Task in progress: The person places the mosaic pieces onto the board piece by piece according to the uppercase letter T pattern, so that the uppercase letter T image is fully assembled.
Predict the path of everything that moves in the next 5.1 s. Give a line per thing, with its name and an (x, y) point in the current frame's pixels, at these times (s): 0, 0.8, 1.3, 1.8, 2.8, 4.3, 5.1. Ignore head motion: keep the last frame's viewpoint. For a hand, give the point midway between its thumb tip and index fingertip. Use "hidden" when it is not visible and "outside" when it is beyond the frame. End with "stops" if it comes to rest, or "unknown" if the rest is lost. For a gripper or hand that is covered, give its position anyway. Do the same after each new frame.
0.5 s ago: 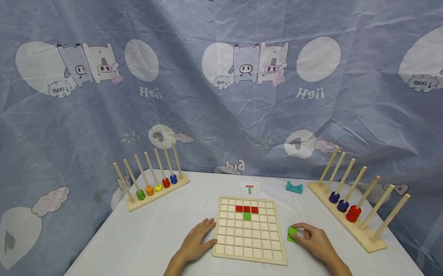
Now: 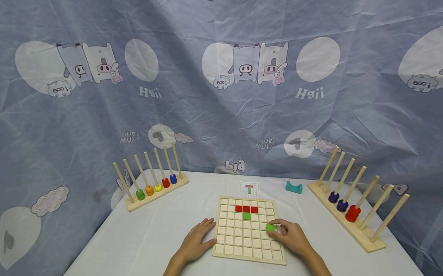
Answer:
green square mosaic tile: (271, 228) (248, 223) stops
right hand: (273, 229) (250, 224) (249, 224) (250, 224) (250, 224) (292, 231) (295, 233)

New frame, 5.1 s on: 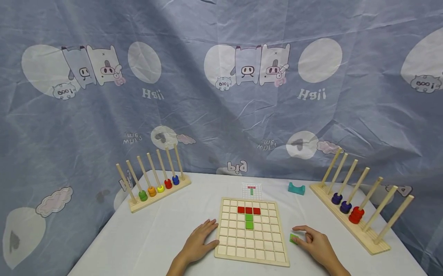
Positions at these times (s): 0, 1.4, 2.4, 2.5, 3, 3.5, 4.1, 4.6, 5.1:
green square mosaic tile: (293, 238) (294, 238) (294, 237) (294, 236) (291, 234) (269, 233) (251, 232) stops
right hand: (297, 235) (296, 238) (296, 237) (296, 236) (293, 234) (271, 234) (253, 234) stops

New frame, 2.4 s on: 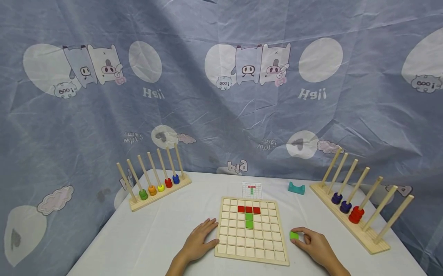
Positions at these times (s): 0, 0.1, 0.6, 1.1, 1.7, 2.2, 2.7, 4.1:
green square mosaic tile: (294, 236) (294, 235) (291, 233) (269, 232) (250, 231) stops
right hand: (296, 236) (296, 236) (293, 234) (271, 233) (253, 233) stops

